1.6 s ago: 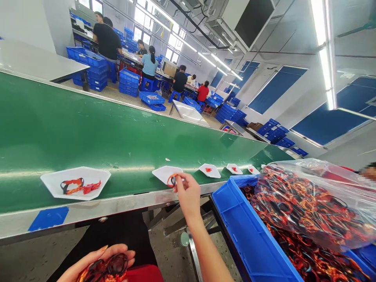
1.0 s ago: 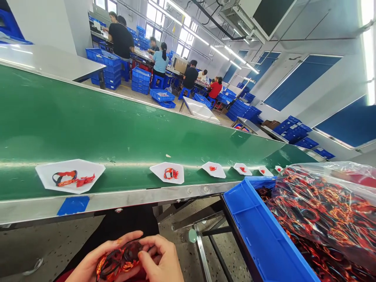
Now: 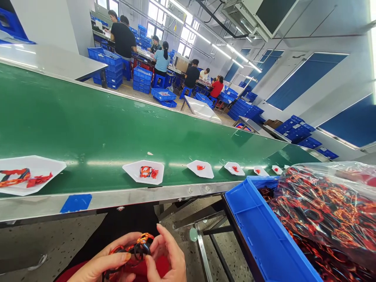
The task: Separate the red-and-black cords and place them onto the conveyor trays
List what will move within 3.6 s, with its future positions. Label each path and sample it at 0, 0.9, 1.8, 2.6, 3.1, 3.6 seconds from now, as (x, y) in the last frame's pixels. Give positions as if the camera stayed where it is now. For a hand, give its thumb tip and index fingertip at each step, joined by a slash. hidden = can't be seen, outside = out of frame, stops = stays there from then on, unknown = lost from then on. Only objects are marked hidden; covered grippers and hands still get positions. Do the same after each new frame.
bunch of red-and-black cords: (116, 262) (114, 271) (119, 258) (115, 265) (113, 258) (112, 250)
red-and-black cord: (142, 246) (141, 245) (169, 170) stops
red-and-black cord: hidden hidden hidden (144, 242) (168, 216) (182, 166)
left hand: (131, 250)/(140, 235) (135, 247)/(140, 244) (127, 241)/(136, 234) (126, 239)/(140, 234) unknown
right hand: (147, 257)/(155, 228) (146, 265)/(149, 226) (168, 197)/(168, 185) (150, 244)/(149, 231) (171, 217)/(170, 208) (160, 223)/(158, 207)

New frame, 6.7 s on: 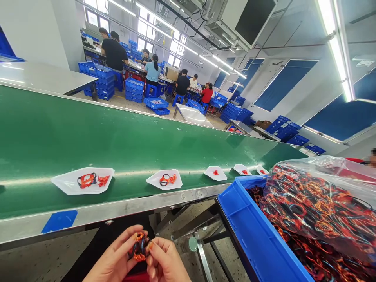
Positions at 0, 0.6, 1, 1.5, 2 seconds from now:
red-and-black cord: hidden (148, 245) (201, 175) (190, 175) (190, 175)
red-and-black cord: hidden (134, 239) (131, 237) (135, 237) (147, 234)
right hand: (151, 242)/(147, 253) (154, 242)/(148, 248) (201, 179)/(200, 179) (129, 257)/(127, 253) (159, 232)/(148, 237)

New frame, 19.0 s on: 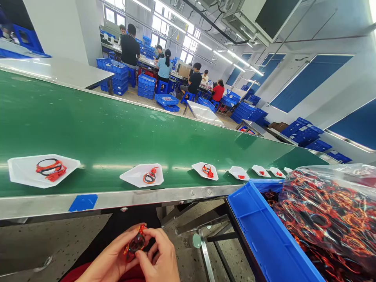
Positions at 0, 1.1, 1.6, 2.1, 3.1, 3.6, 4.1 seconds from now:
bunch of red-and-black cords: (135, 243) (133, 247) (134, 246) (134, 243) (133, 248) (130, 253) (130, 254)
red-and-black cord: hidden (148, 237) (173, 222) (199, 170) stops
right hand: (143, 257)/(140, 239) (156, 236)/(153, 228) (175, 219)/(171, 211) (206, 186)/(207, 176) (154, 231)/(151, 227) (152, 235)/(150, 230) (151, 236)/(147, 234)

